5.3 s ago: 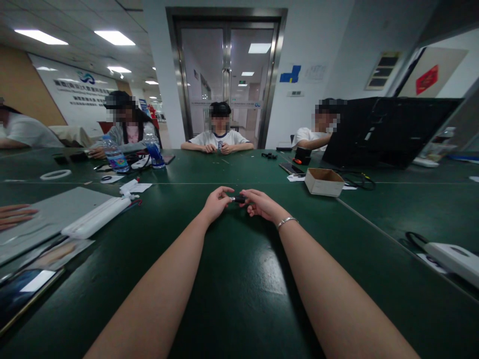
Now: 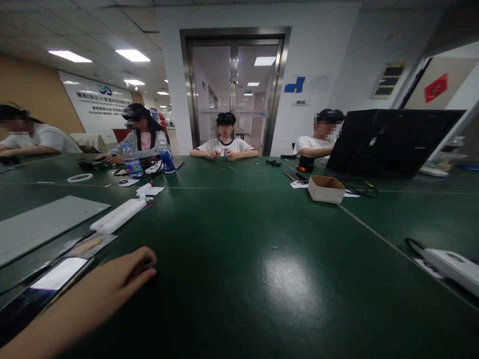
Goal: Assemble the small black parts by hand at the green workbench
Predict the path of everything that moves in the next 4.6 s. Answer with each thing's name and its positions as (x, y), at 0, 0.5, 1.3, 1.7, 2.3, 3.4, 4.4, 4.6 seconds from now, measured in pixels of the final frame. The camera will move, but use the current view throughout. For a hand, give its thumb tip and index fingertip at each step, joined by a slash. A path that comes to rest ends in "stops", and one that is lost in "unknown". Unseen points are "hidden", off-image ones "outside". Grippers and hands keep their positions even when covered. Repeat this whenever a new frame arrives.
small black plastic part: (152, 266) (234, 210) (234, 200) (237, 204) (238, 203) (240, 203) stops
left hand: (152, 270)/(153, 269) (239, 217)/(235, 216) (237, 198)/(238, 201) (236, 199)/(237, 199) (241, 202)/(240, 201) (240, 200)/(239, 202) stops

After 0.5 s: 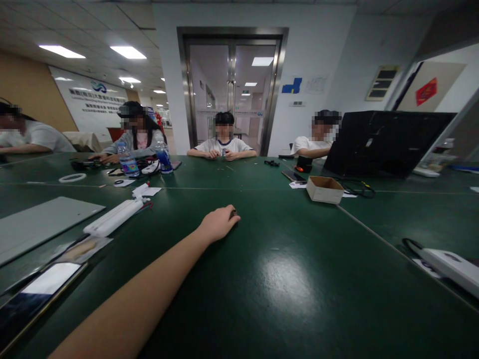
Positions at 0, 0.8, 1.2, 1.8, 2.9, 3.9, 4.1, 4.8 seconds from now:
small black plastic part: (234, 211) (234, 201) (237, 205) (238, 204) (240, 204) stops
left hand: (240, 219)/(235, 218) (237, 199)/(238, 201) (236, 200)/(236, 200) (241, 203)/(239, 202) (240, 202)/(239, 203) (239, 200)/(239, 205) (240, 200)/(238, 207) (239, 198)/(237, 213)

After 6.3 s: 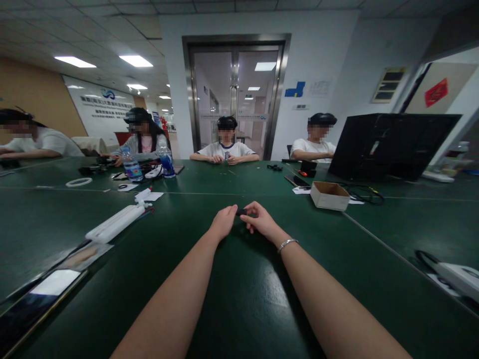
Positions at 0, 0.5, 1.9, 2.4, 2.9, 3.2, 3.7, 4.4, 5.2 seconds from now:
left hand: (236, 205)/(237, 216) (237, 206)/(238, 209) (238, 211)/(240, 206) stops
right hand: (239, 216)/(247, 210) (243, 209)/(247, 211) (243, 211)/(246, 209) (246, 201)/(251, 212) (243, 205)/(251, 214) (243, 205)/(250, 215) (244, 211)/(247, 208) stops

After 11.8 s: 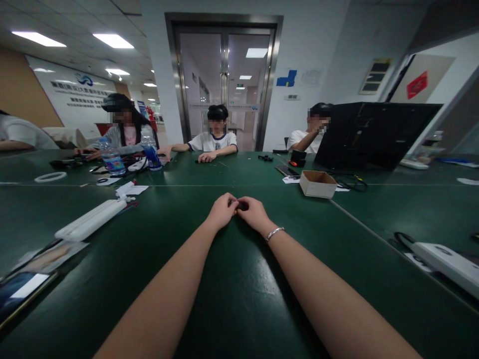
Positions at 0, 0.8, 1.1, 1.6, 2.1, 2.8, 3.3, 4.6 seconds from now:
left hand: (237, 203)/(237, 202) (232, 202)/(233, 200) (231, 200)/(233, 200) (231, 198)/(232, 204) (230, 198)/(229, 208) (229, 199)/(229, 204) (232, 201)/(232, 198) (229, 196)/(228, 208)
right hand: (239, 210)/(235, 205) (240, 203)/(239, 197) (240, 202)/(239, 196) (239, 204)/(239, 197) (238, 207)/(239, 198) (236, 204)/(237, 199) (238, 199)/(239, 200) (238, 203)/(236, 199)

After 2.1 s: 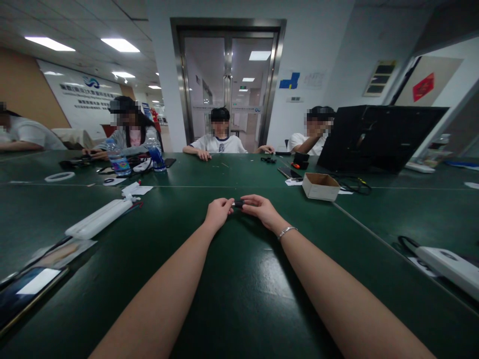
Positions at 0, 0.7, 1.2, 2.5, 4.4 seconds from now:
small black plastic part: (238, 203) (236, 203) (239, 202) (237, 204) (204, 190)
left hand: (233, 199)/(232, 209) (232, 200)/(232, 206) (235, 202)/(235, 199) (232, 197)/(231, 209) (198, 189)/(202, 192)
right hand: (242, 208)/(242, 199) (239, 205)/(240, 200) (241, 200)/(242, 201) (241, 204)/(239, 200) (178, 242)/(180, 238)

